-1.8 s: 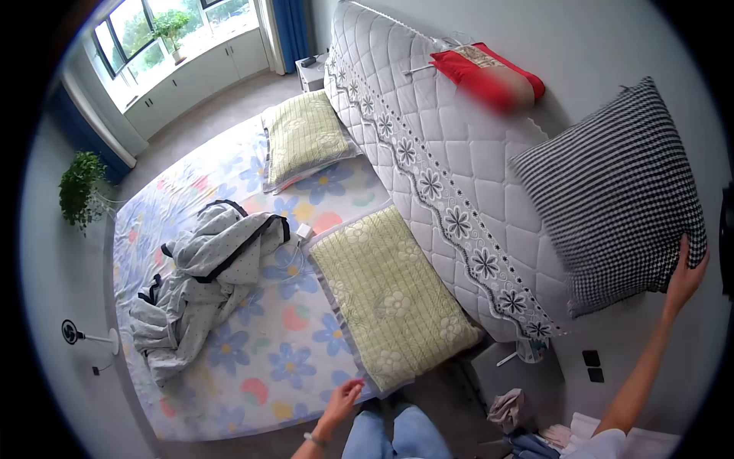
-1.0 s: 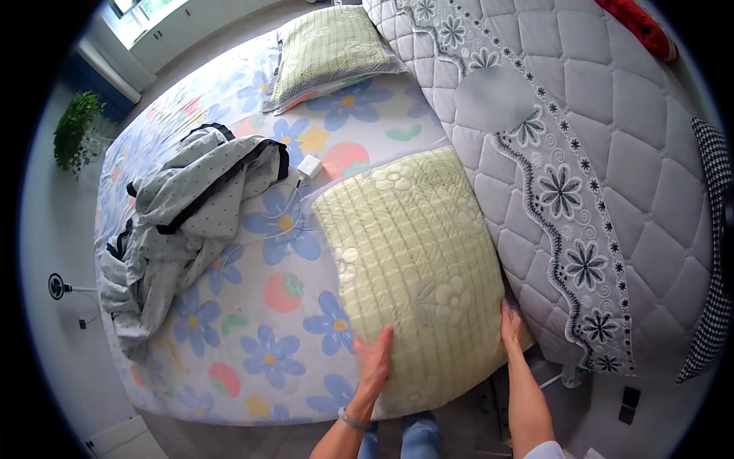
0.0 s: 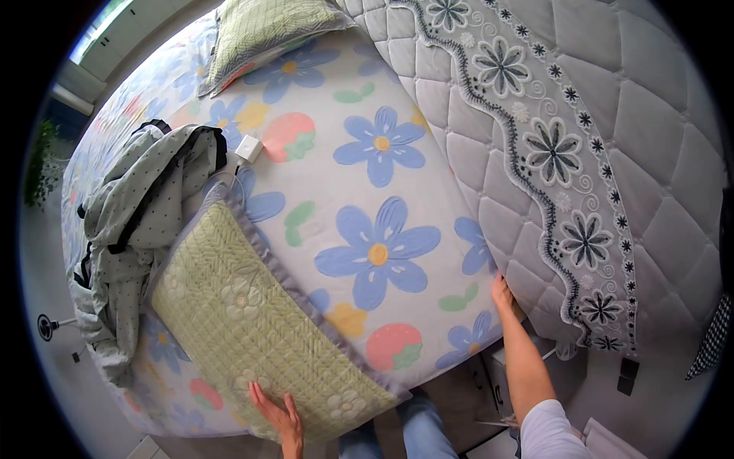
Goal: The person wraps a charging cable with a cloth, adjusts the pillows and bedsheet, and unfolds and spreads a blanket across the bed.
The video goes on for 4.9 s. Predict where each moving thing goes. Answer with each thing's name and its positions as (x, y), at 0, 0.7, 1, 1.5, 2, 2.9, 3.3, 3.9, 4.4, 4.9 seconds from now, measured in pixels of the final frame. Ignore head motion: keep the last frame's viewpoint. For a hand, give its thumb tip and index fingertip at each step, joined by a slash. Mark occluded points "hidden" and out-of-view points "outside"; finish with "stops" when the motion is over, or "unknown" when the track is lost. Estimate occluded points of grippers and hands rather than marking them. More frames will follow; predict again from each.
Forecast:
white charger block: (248, 148) (248, 148) (248, 148) (248, 148) (248, 148) (248, 148) (248, 148) (248, 148) (356, 342) hidden
white charging cable: (242, 184) (242, 184) (242, 184) (242, 184) (242, 184) (242, 184) (242, 184) (242, 184) (277, 305) outside
left hand: (287, 395)/(257, 384) (334, 396)/(315, 381) (346, 389)/(331, 375) (336, 327)/(330, 313) (329, 295)/(315, 275) (329, 296)/(317, 276) (329, 295)/(318, 275) (261, 174)/(244, 165) (323, 336)/(310, 328) unknown
right hand: (496, 268)/(504, 265) (488, 316)/(505, 303) (517, 305)/(522, 302) (404, 309)/(411, 282) (435, 144)/(447, 139) (403, 195)/(420, 174) (458, 165)/(467, 165) (487, 261)/(506, 266) (480, 284)/(485, 277) unknown

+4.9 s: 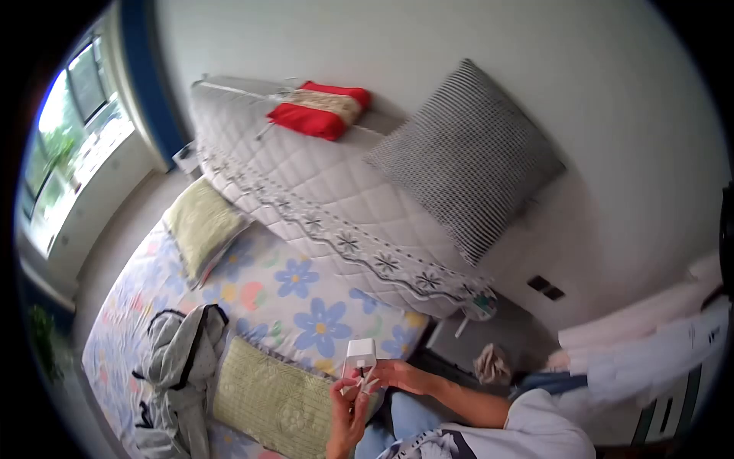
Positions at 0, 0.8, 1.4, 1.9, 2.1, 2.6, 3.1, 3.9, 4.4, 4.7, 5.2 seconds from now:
white charging cable: (362, 384) (428, 371) (439, 345) (426, 389) (426, 441) (444, 446) (452, 430) (449, 435) (457, 431) (437, 423) (436, 420)
beige cloth: (492, 365) (493, 359) (472, 359) (482, 415) (473, 404) (407, 406) (435, 426) (433, 414) (455, 428) (464, 429) (460, 410)
left hand: (364, 396)/(354, 385) (442, 365)/(413, 355) (455, 363)/(429, 343) (383, 428)/(342, 412) (334, 435)/(302, 415) (427, 418)/(415, 416) (417, 434)/(418, 426) (420, 428)/(428, 412) (445, 438)/(436, 425) (455, 440)/(451, 428) (446, 446)/(445, 435)
right hand: (378, 372)/(360, 370) (477, 350)/(481, 348) (489, 320)/(477, 333) (468, 393)/(461, 396) (459, 370)/(452, 375) (425, 390)/(404, 395) (443, 414)/(422, 402) (437, 416)/(422, 409) (456, 422)/(445, 418) (471, 424)/(459, 419) (480, 405)/(469, 402)

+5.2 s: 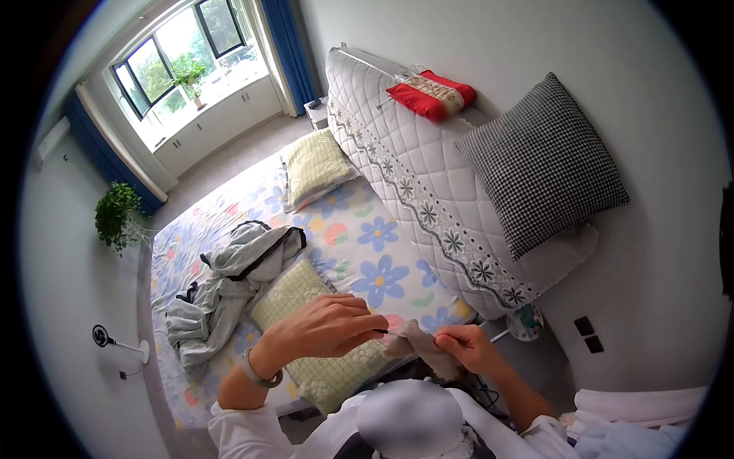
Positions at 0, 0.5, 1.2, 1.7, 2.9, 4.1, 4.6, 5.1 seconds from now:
white charging cable: (396, 335) (396, 340) (412, 350) (380, 304) (481, 302) (397, 312) (382, 318) (374, 313)
beige cloth: (422, 348) (398, 344) (385, 305) (388, 311) (472, 317) (428, 361) (456, 372) (497, 369)
left hand: (378, 336)/(383, 326) (378, 352)/(386, 341) (355, 278)/(354, 273) (346, 300)/(349, 293) (472, 293)/(481, 299) (345, 256)/(361, 261) (259, 233)/(272, 230) (197, 210)/(206, 203)
right hand: (436, 345)/(432, 342) (400, 354)/(414, 352) (385, 286)/(380, 288) (390, 297)/(388, 300) (487, 308)/(482, 310) (447, 363)/(442, 371) (476, 371)/(477, 381) (516, 367)/(520, 377)

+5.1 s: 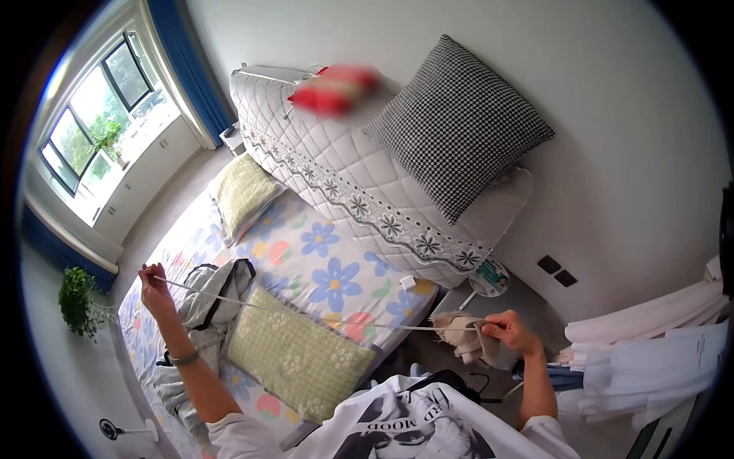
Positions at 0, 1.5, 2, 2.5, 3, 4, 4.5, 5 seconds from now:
white charging cable: (321, 320) (306, 287) (294, 250) (305, 261) (312, 281) (333, 340) (247, 312) (347, 278)
beige cloth: (464, 336) (360, 276) (330, 281) (369, 312) (433, 335) (538, 339) (505, 311) (485, 313)
left hand: (139, 273)/(145, 264) (298, 253)/(295, 240) (273, 215)/(289, 217) (245, 193)/(258, 198) (190, 206)/(199, 204) (121, 278)/(126, 274) (208, 291)/(215, 290) (320, 321)/(326, 321)
right hand: (483, 329)/(492, 337) (385, 274)/(366, 256) (317, 272)/(311, 270) (358, 302)/(353, 306) (432, 328)/(425, 330) (554, 328)/(543, 326) (498, 302)/(497, 304) (402, 275)/(404, 287)

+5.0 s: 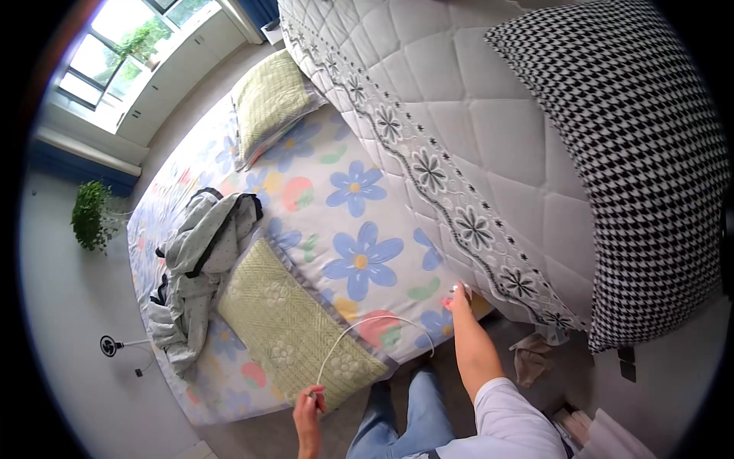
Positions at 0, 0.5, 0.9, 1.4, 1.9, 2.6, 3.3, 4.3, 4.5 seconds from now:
white charger block: (461, 291) (432, 406) outside hidden hidden hidden hidden hidden outside
white charging cable: (373, 318) (339, 402) outside outside outside hidden hidden hidden hidden
left hand: (308, 397)/(320, 388) (355, 449)/(348, 433) outside unknown
right hand: (459, 278)/(454, 291) (423, 408)/(448, 378) outside unknown

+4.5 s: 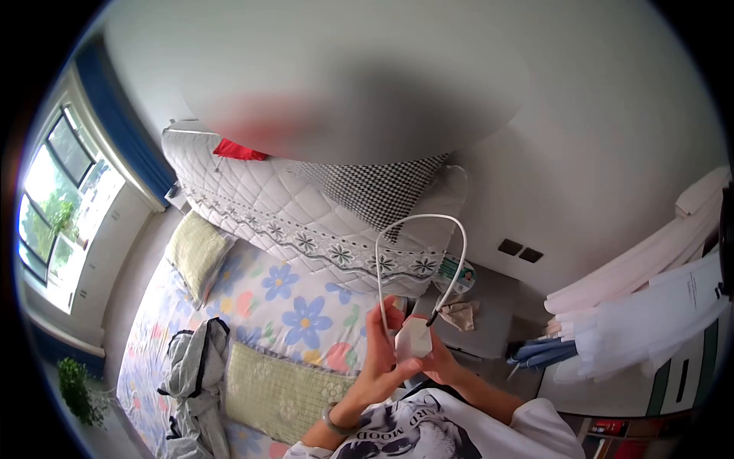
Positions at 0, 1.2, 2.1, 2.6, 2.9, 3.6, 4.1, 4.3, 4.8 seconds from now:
green quilted pillow: (287, 392) (287, 392) (287, 392) (287, 392) (280, 398) (262, 339) (303, 332) (303, 329) (310, 316)
white charger block: (413, 340) (471, 322) (475, 313) stops
white charging cable: (424, 217) (447, 294) (493, 284) (493, 291) stops
left hand: (423, 364)/(391, 302) (454, 313)/(447, 295) (365, 411)/(360, 408) (301, 442)/(303, 444) (278, 437)/(278, 442) (249, 379)/(250, 376) (270, 358)/(277, 358) (268, 351)/(275, 350) (273, 333)/(279, 332)
right hand: (411, 363)/(407, 319) (478, 316)/(468, 313) (467, 313)/(479, 309) (342, 366)/(343, 362) (309, 368)/(316, 363) (304, 314)/(307, 311) (378, 315)/(387, 319) (367, 315)/(373, 315) (380, 300)/(382, 301)

